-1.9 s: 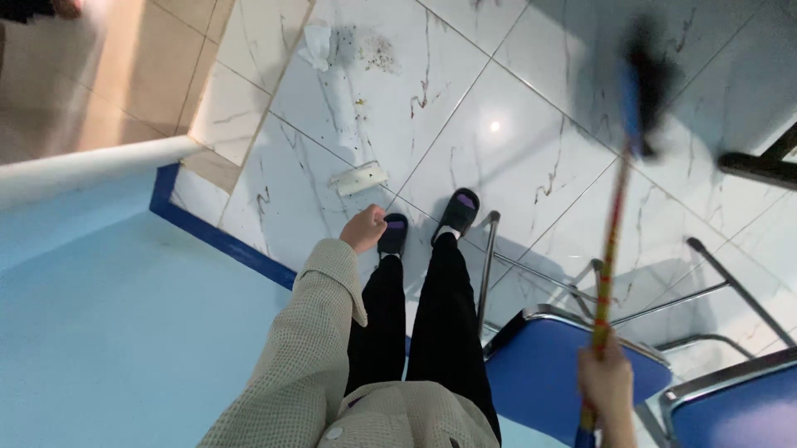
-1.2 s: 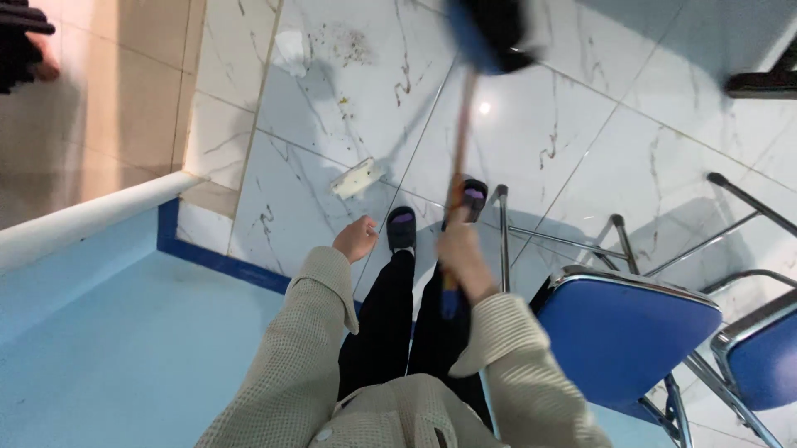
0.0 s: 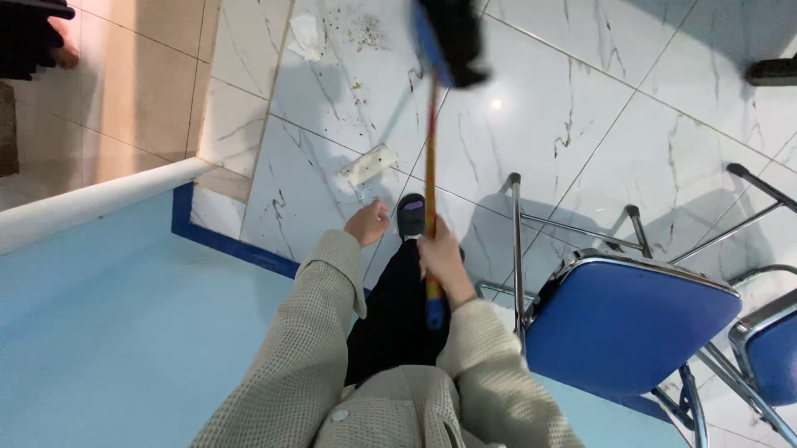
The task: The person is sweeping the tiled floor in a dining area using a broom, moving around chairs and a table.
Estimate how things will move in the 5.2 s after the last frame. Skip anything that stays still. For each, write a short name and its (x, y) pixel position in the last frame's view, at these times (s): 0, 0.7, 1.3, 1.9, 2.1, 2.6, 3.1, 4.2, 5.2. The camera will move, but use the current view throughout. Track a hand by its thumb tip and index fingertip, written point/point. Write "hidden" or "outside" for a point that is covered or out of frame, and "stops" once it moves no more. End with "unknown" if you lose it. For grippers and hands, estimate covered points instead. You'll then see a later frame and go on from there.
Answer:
broom with red-yellow handle and black bristles: (432, 143) (477, 268) (505, 328) outside outside outside outside (646, 431) (785, 140)
blue folding chair: (629, 326) (629, 326) (629, 326) (629, 326) (629, 326) (625, 340) (628, 325) (621, 130) outside
left hand: (389, 219)/(385, 210) (373, 288)/(371, 278) (466, 305)/(467, 287) (502, 341)/(508, 322) (526, 409)/(533, 394) outside outside (496, 318)/(537, 306) outside
right hand: (427, 238)/(437, 216) (478, 345)/(477, 330) (514, 417)/(504, 398) outside outside outside outside (716, 436)/(697, 428) outside

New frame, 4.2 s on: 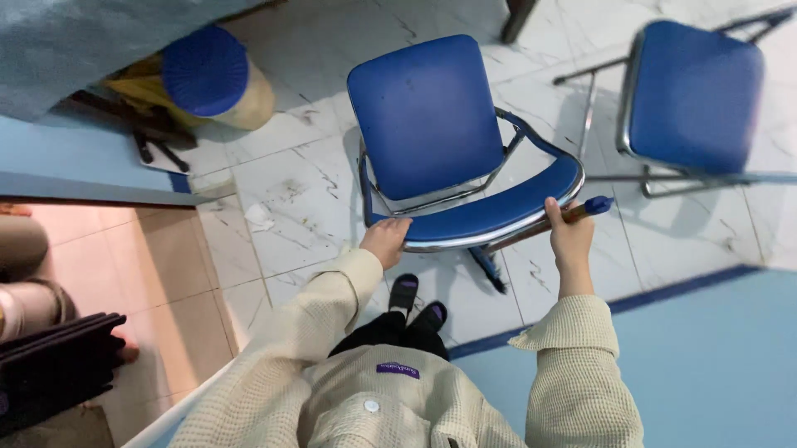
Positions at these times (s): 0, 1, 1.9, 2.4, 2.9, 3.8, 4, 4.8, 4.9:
broom with red-yellow handle and black bristles: (529, 233) (402, 74) (407, 49) (627, 185) outside outside outside outside outside
blue folding chair: (427, 122) (331, 48) (293, 54) (287, 48) stops
blue folding chair: (691, 100) (691, 100) (691, 100) (691, 100) (691, 100) (695, 95) (695, 99) (596, 82) (582, 79)
left hand: (398, 243)/(408, 219) (289, 86)/(288, 64) (214, 37)/outside (400, 110)/(398, 64) (605, 157)/(612, 157) (702, 144)/(698, 139) (796, 167)/outside outside (795, 161)/outside
right hand: (548, 199)/(550, 207) (378, 17)/(397, 20) (423, 29)/(420, 25) (715, 180)/(695, 181) outside outside outside outside outside

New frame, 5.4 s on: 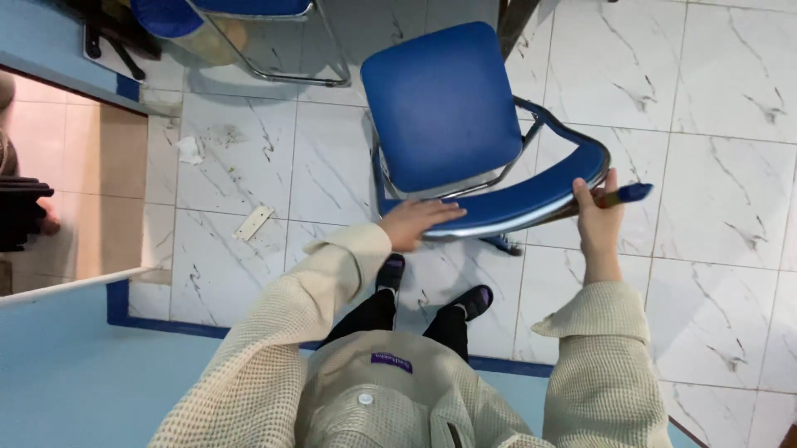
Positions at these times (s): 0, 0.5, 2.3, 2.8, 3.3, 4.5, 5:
broom with red-yellow handle and black bristles: (558, 215) (465, 176) (477, 179) (586, 117) (539, 134) (441, 184) (256, 166)
blue folding chair: (442, 109) (424, 58) (437, 31) (443, 61) (448, 82) stops
left hand: (414, 237)/(464, 212) (337, 127)/(362, 108) outside unknown
right hand: (576, 183)/(610, 170) (490, 110)/(504, 112) (497, 225)/(501, 218) (584, 165)/(580, 169) (536, 200)/(545, 184) (434, 251)/(441, 243) (269, 206)/(278, 201)

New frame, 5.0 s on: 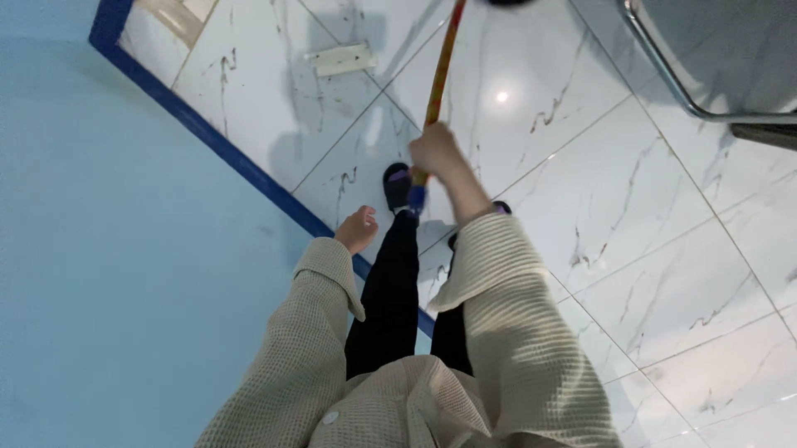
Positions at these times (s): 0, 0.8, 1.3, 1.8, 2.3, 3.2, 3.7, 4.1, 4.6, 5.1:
broom with red-yellow handle and black bristles: (442, 68) (516, 265) (356, 61) (470, 123) (445, 235) outside (424, 207) (398, 132) outside (430, 258)
left hand: (376, 222)/(375, 212) (348, 192)/(349, 182) (340, 190)/(341, 180) (349, 195)/(349, 187) (329, 204)/(330, 194) (335, 169)/(330, 167) (370, 197)/(364, 199) (406, 214)/(400, 216) (403, 213)/(399, 215) (407, 270)/(403, 271)
right hand: (418, 145)/(428, 140) (492, 303)/(492, 312) (344, 137)/(347, 141) (470, 259)/(480, 253) (444, 261)/(449, 266) outside/(486, 53) (506, 127)/(523, 139) (433, 62)/(441, 73) outside (491, 209)/(499, 214)

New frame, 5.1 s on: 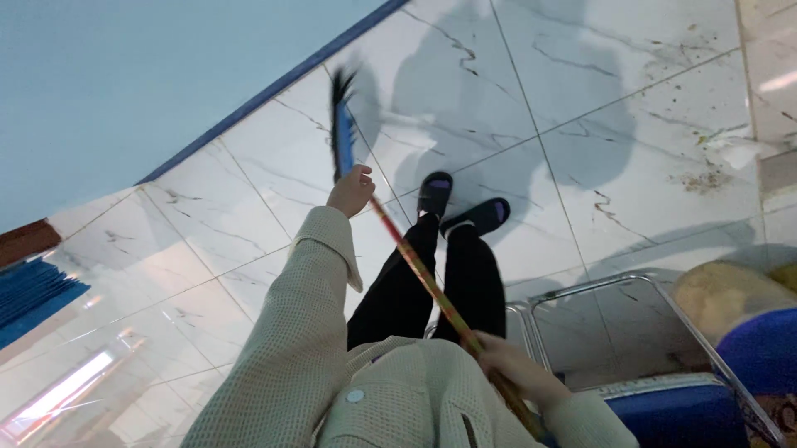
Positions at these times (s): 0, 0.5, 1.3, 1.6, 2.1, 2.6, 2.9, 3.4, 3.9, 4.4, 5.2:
broom with red-yellow handle and black bristles: (411, 258) (446, 163) (767, 39) outside outside outside outside (674, 110) outside (635, 223) outside
left hand: (375, 185)/(368, 171) (378, 203)/(370, 192) (542, 158)/(533, 145) (523, 156)/(513, 147) (555, 150)/(545, 138) (561, 159)/(551, 146) (590, 158)/(582, 144) (593, 157)/(583, 143) (599, 175)/(588, 159) (592, 165)/(580, 151) (599, 177)/(590, 162)
right hand: (470, 359)/(453, 341) (484, 203)/(486, 205) outside/(758, 144) outside outside outside outside (688, 204)/(670, 185) outside (665, 302)/(643, 265) outside

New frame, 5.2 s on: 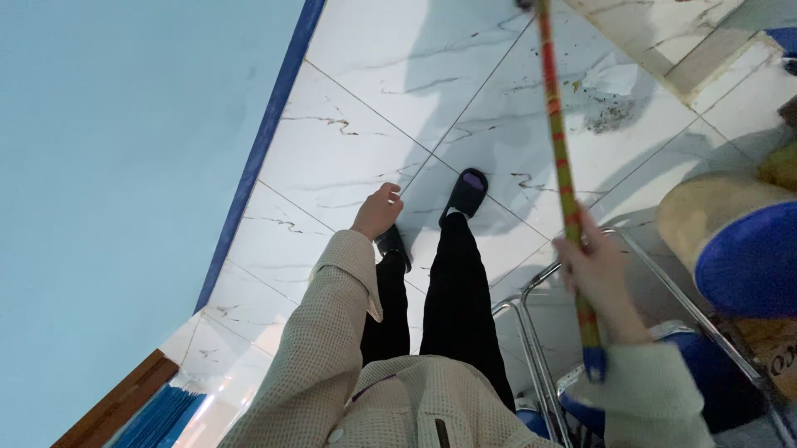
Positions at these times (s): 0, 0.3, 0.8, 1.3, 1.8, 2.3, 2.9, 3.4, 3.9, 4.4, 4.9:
broom with red-yellow handle and black bristles: (558, 143) (423, 205) (584, 162) (640, 134) (548, 232) (514, 282) (622, 247) (657, 209) (749, 289) (773, 204) (611, 220)
left hand: (401, 203)/(397, 190) (401, 199)/(397, 187) (405, 186)/(400, 175) (403, 178)/(400, 166) (363, 144)/(364, 132) (416, 150)/(418, 137) (413, 141)/(414, 129) (491, 154)/(490, 141) (547, 154)/(547, 141) (548, 144)/(546, 132) (545, 92)/(545, 82)
right hand: (556, 246)/(574, 205) (481, 305)/(478, 271) (623, 256)/(625, 227) (610, 221)/(633, 178) (480, 348)/(491, 340) (489, 295)/(479, 304) (548, 319)/(554, 296) (597, 256)/(594, 249) (689, 344)/(685, 333) (714, 282)/(709, 263) (549, 241)/(554, 255)

